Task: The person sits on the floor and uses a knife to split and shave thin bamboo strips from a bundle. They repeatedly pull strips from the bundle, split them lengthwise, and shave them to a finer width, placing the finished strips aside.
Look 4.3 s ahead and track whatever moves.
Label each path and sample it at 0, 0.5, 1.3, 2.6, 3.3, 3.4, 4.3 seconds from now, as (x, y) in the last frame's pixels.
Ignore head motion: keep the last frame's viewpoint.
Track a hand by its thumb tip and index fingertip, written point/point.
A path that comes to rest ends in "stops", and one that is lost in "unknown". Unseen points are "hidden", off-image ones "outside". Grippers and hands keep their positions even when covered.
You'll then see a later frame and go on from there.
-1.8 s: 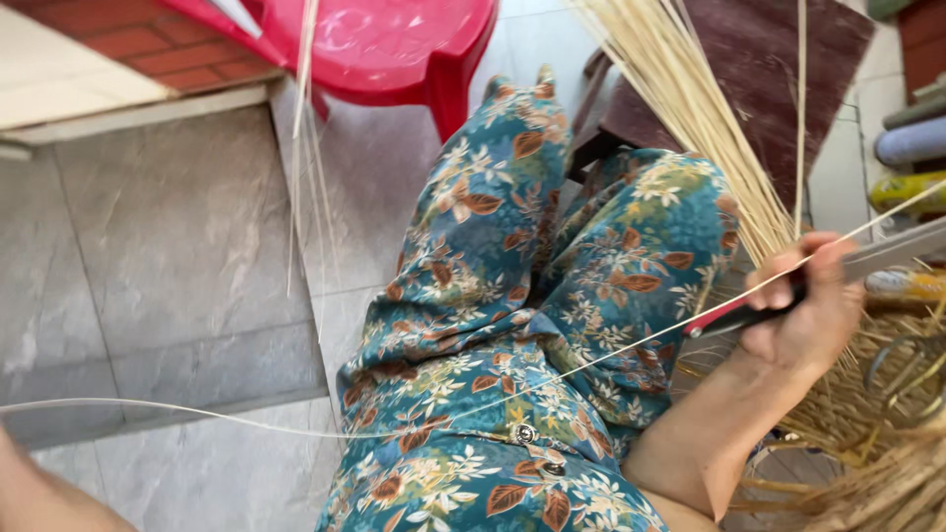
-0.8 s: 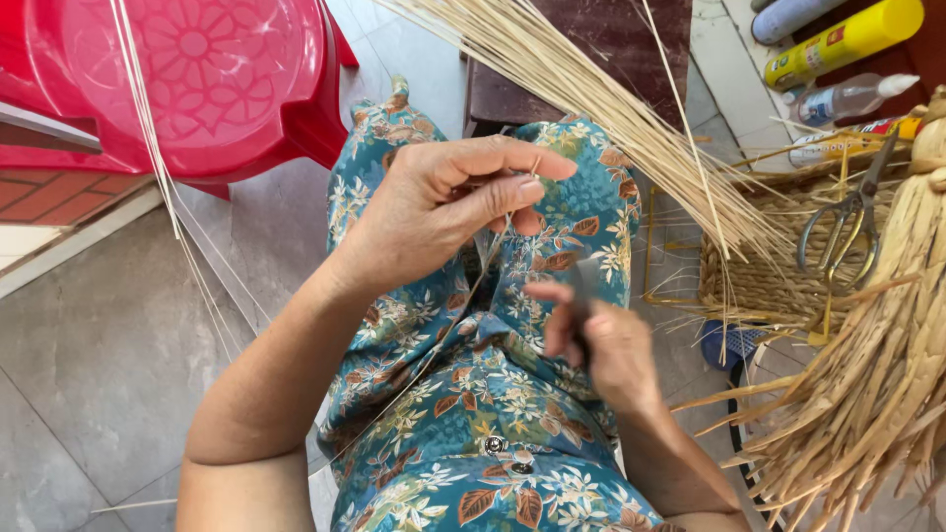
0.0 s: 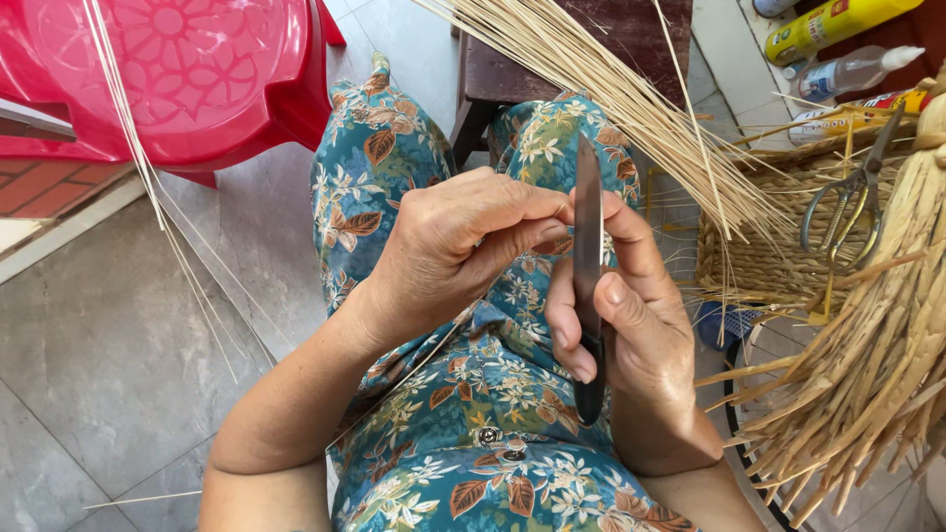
black-handled knife: (587, 278) (579, 278) (568, 269) (573, 272) (580, 283) (576, 281) (592, 275)
long bamboo strip: (455, 328) (427, 356) (554, 204) (554, 211) (556, 221) stops
left hand: (558, 231)/(563, 204) (550, 220)/(559, 192) (536, 206)/(551, 169) (534, 215)/(546, 188) (544, 220)/(545, 201) (538, 224)/(542, 199) (530, 246)/(534, 225)

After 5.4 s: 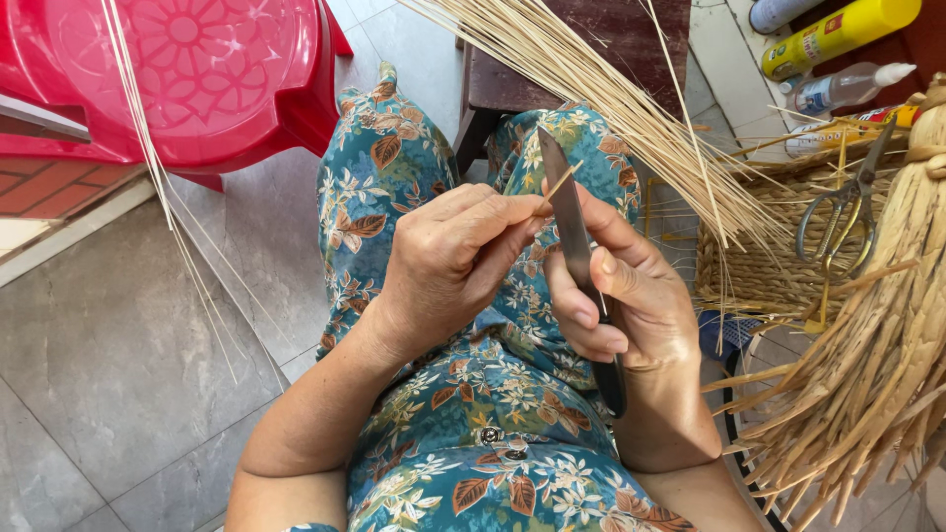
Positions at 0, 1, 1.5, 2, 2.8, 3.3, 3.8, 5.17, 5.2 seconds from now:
black-handled knife: (578, 266) (564, 258) (556, 246) (552, 247) (543, 254) (532, 259) (470, 305) (494, 256) (495, 253)
long bamboo strip: (547, 197) (537, 194) (531, 192) (529, 192) (517, 194) (446, 267) (417, 240) (443, 198) (443, 197)
left hand: (534, 222)/(539, 204) (527, 217)/(533, 196) (514, 211)/(529, 185) (524, 207)/(526, 189) (513, 211)/(516, 194) (542, 148)/(503, 147) (597, 27)/(563, 32) (497, 138)/(452, 113) (485, 157)/(440, 137)
right hand: (611, 257)/(560, 191) (593, 244)/(554, 201) (588, 228)/(564, 198) (583, 231)/(554, 190) (572, 232)/(532, 184) (557, 230)/(512, 195) (471, 263)/(423, 242) (498, 221)/(447, 193) (502, 216)/(451, 187)

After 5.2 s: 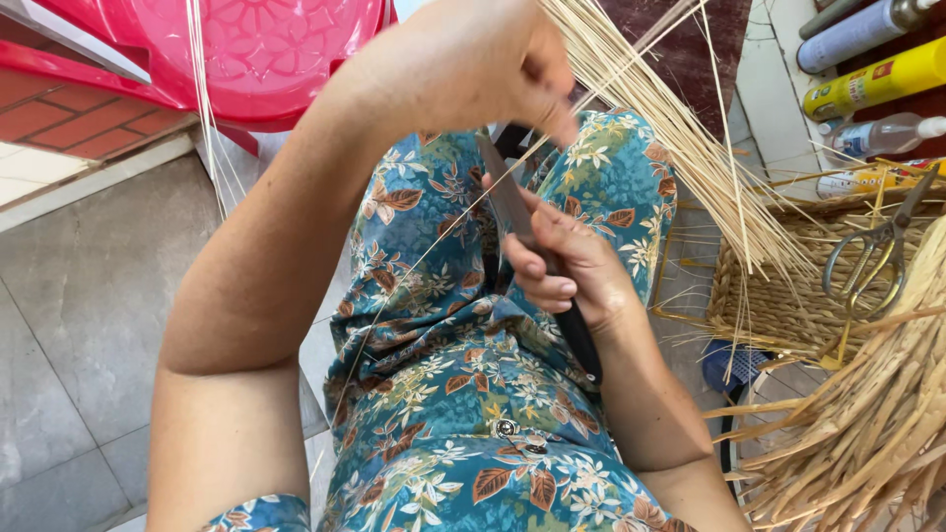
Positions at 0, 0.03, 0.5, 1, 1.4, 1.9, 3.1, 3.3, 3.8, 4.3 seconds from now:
black-handled knife: (532, 251) (533, 248) (518, 252) (512, 260) (530, 244) (499, 272) (563, 250) (574, 264) (678, 295) (617, 269)
long bamboo strip: (495, 185) (495, 184) (479, 192) (472, 194) (483, 186) (456, 202) (534, 186) (546, 196) (515, 212) (515, 212)
thin bamboo sliver: hidden hidden (617, 31) (548, 92) (616, 42) (510, 106) (357, 102) (392, 105) (496, 92) (564, 138)
left hand: (556, 134)/(515, 103) (539, 152)/(498, 126) (573, 100)/(569, 102) (567, 44)/(540, 33) (528, 149)/(525, 136) (565, 42)/(548, 50) (333, 41)/(342, 39) (386, 79)/(395, 75) (496, 106)/(496, 97) (576, 163)/(586, 157)
right hand: (544, 216)/(492, 183) (549, 212)/(498, 178) (522, 222)/(476, 193) (516, 225)/(472, 197) (537, 207)/(492, 173) (494, 235)/(453, 205) (577, 217)/(537, 182) (579, 232)/(546, 196) (684, 292)/(659, 240) (619, 244)/(632, 188)

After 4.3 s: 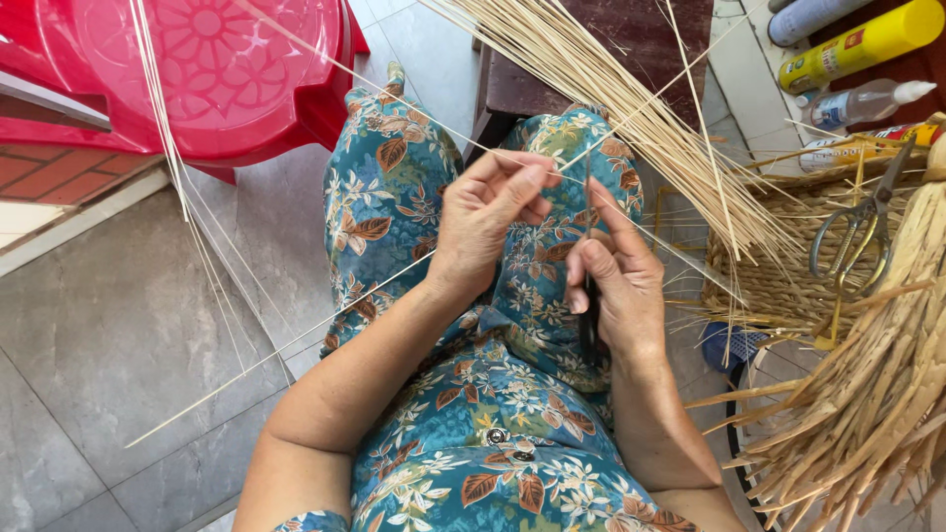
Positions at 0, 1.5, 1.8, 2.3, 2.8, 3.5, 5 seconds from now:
black-handled knife: (590, 266) (693, 287) (684, 283) (651, 292) (571, 255) (528, 256) (735, 178)
long bamboo strip: (480, 225) (480, 225) (480, 225) (480, 231) (510, 216) (491, 238) (543, 190)
thin bamboo sliver: (495, 154) (157, 138) (205, 199) (210, 120) stops
left hand: (532, 167)/(543, 160) outside/(124, 11) (142, 25)/(131, 24) (461, 236)/(461, 195) (479, 253)/(492, 238) (459, 263)/(463, 257) (317, 306)/(333, 289)
right hand: (587, 242)/(594, 183) (693, 261)/(711, 230) (679, 260)/(685, 230) (666, 229)/(654, 197) (567, 248)/(565, 184) (514, 256)/(513, 205) (736, 149)/(746, 105)

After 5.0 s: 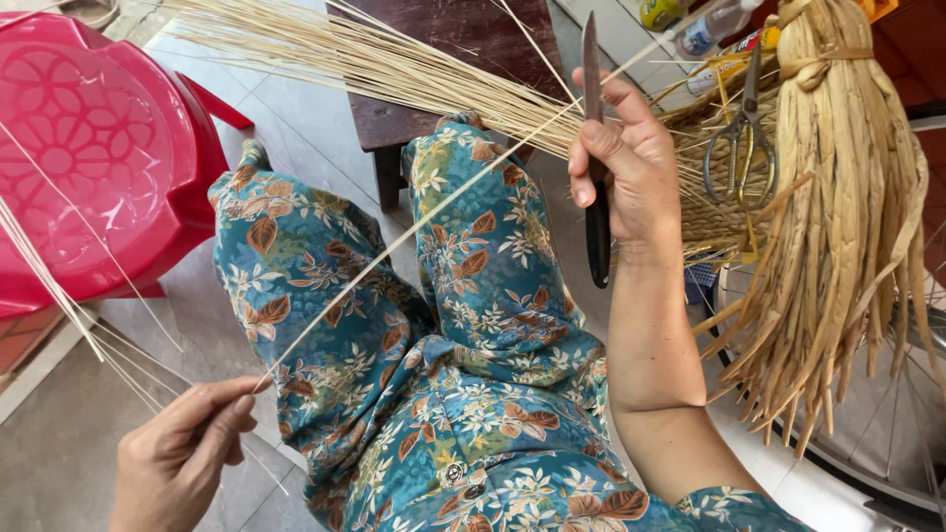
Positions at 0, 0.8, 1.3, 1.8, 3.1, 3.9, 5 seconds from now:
black-handled knife: (596, 148) (620, 135) (635, 127) (396, 252) (392, 302) (420, 291) (427, 297)
long bamboo strip: (429, 216) (365, 181) (299, 199) (407, 187) (418, 241) (428, 267) (426, 272)
left hand: (249, 402)/(261, 380) (107, 362)/(114, 352) (110, 372)/(123, 364) (217, 395)/(233, 388) (343, 325)/(356, 313) (336, 378)/(348, 365) (351, 366)/(351, 357)

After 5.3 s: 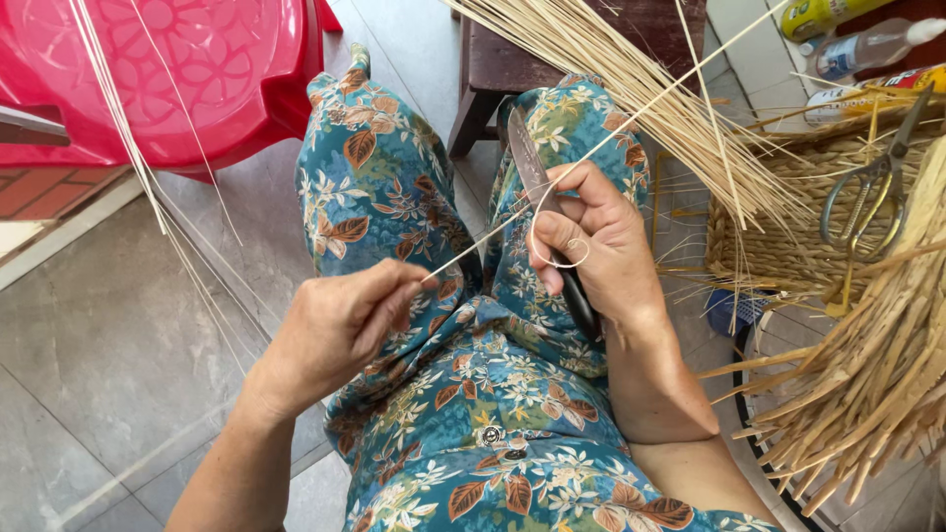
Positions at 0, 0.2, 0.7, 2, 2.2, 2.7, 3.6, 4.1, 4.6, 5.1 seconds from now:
black-handled knife: (550, 219) (513, 242) (587, 198) (595, 191) (651, 157) (546, 217) (814, 170) (880, 224) (643, 236) (537, 251)
long bamboo strip: (503, 225) (513, 206) (537, 204) (545, 193) (530, 199) (550, 174) (562, 178) (419, 129) (515, 165) (522, 182)
left hand: (418, 284)/(431, 269) (469, 261)/(473, 243) (444, 272)/(455, 262) (442, 264)/(454, 256) (413, 268)/(428, 255) (485, 223)/(494, 219) (357, 254)/(373, 245) (306, 243)/(328, 234) (415, 236)/(437, 235) (460, 235)/(474, 225)
right hand: (540, 219)/(540, 193) (509, 239)/(509, 211) (568, 189)/(567, 170) (592, 173)/(595, 150) (644, 146)/(642, 135) (543, 212)/(543, 169) (837, 130)/(848, 105) (902, 184)/outside (639, 206)/(640, 143) (525, 231)/(509, 178)

